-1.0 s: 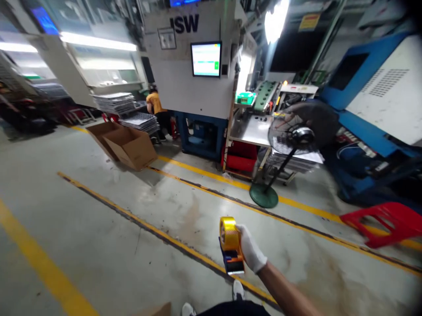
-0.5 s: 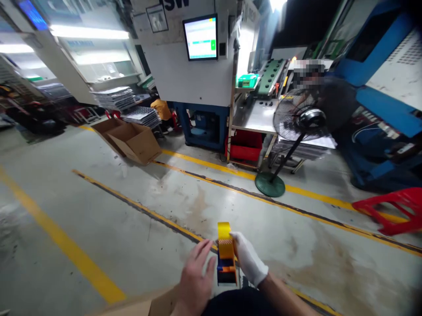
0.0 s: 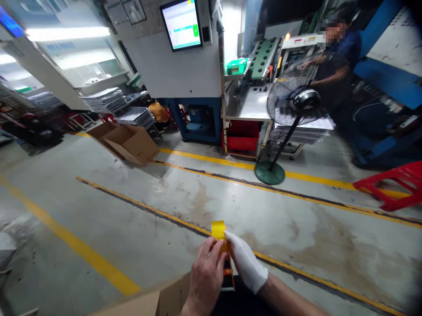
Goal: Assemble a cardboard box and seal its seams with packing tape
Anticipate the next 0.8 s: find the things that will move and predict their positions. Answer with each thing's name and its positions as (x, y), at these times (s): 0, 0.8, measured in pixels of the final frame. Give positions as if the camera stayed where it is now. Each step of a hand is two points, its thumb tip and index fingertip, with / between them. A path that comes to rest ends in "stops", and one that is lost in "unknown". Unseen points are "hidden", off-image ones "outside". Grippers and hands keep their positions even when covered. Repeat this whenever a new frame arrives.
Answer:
yellow packing tape roll: (219, 234) (211, 243)
left hand: (220, 252)/(223, 241) (216, 245)/(215, 237)

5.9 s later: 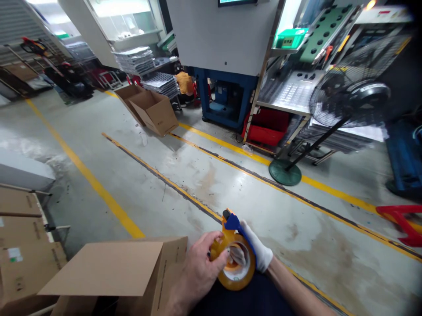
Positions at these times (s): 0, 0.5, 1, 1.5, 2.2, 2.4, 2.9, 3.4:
yellow packing tape roll: (233, 264) (227, 260) (232, 252) (213, 224) (213, 265) (212, 266) (215, 245) (225, 245)
orange and blue tape dispenser: hidden (232, 229) (242, 225) (242, 223) (232, 241) (235, 240) (233, 245) (244, 234)
left hand: (223, 252)/(224, 238) (216, 250)/(220, 231) (222, 237)/(224, 228) (204, 220)/(206, 221) (215, 259)/(208, 246) (221, 281)/(212, 246) (224, 245)/(212, 244) (223, 246)/(218, 229)

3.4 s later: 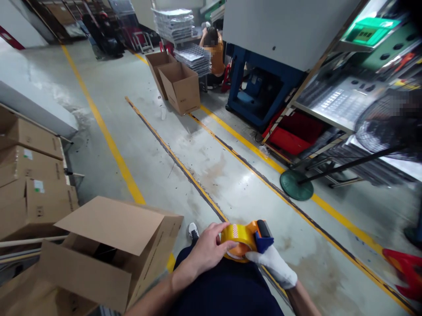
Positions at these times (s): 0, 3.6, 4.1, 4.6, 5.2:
yellow packing tape roll: (236, 241) (250, 263) (244, 258) stops
orange and blue tape dispenser: (258, 237) hidden (240, 224) stops
left hand: (236, 243)/(231, 224) (235, 247)/(242, 247) (235, 239)/(240, 242) stops

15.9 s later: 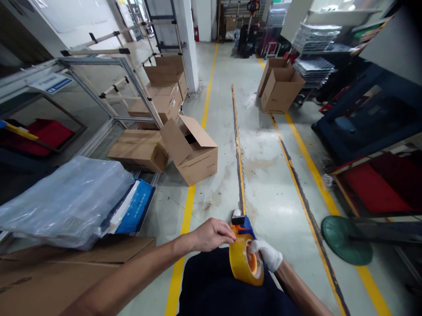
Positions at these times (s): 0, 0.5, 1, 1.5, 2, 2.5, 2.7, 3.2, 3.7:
yellow packing tape roll: (247, 262) (243, 258) (242, 258) (242, 258) (246, 260) (247, 259) (247, 260) (246, 257) (243, 249)
orange and blue tape dispenser: (242, 229) (238, 227) (238, 227) (238, 227) (240, 228) (242, 228) (242, 228) (241, 225) (242, 220)
left hand: (237, 244)/(239, 241) (232, 242)/(233, 237) (230, 237)/(233, 238) (231, 239)/(232, 237) (233, 240)/(236, 239) (236, 242)/(238, 240) (238, 240)/(238, 240) (239, 239)/(239, 238) (239, 239)/(239, 227)
right hand: (251, 251)/(242, 252) (247, 248)/(240, 248) (246, 248)/(238, 249) (246, 249)/(236, 246) (249, 252)/(238, 248) (250, 251)/(246, 256) (251, 251)/(244, 255) (251, 249)/(244, 252) (248, 242)/(242, 242)

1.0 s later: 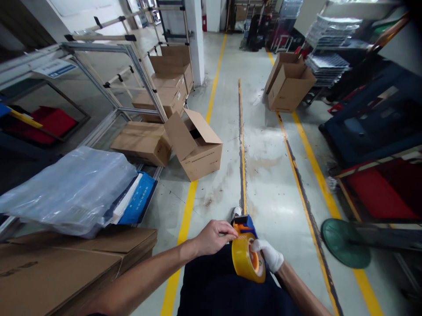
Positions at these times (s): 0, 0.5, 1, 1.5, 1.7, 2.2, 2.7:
left hand: (237, 238)/(240, 238) (238, 240)/(239, 238) (241, 241)/(243, 241) (244, 244)/(246, 242) (247, 242)/(246, 241) (247, 241)/(246, 239) (248, 241)/(247, 228)
right hand: (252, 250)/(244, 249) (252, 251)/(241, 247) (255, 253)/(244, 248) (256, 253)/(252, 257) (257, 252)/(250, 256) (257, 251)/(250, 253) (255, 244)/(248, 243)

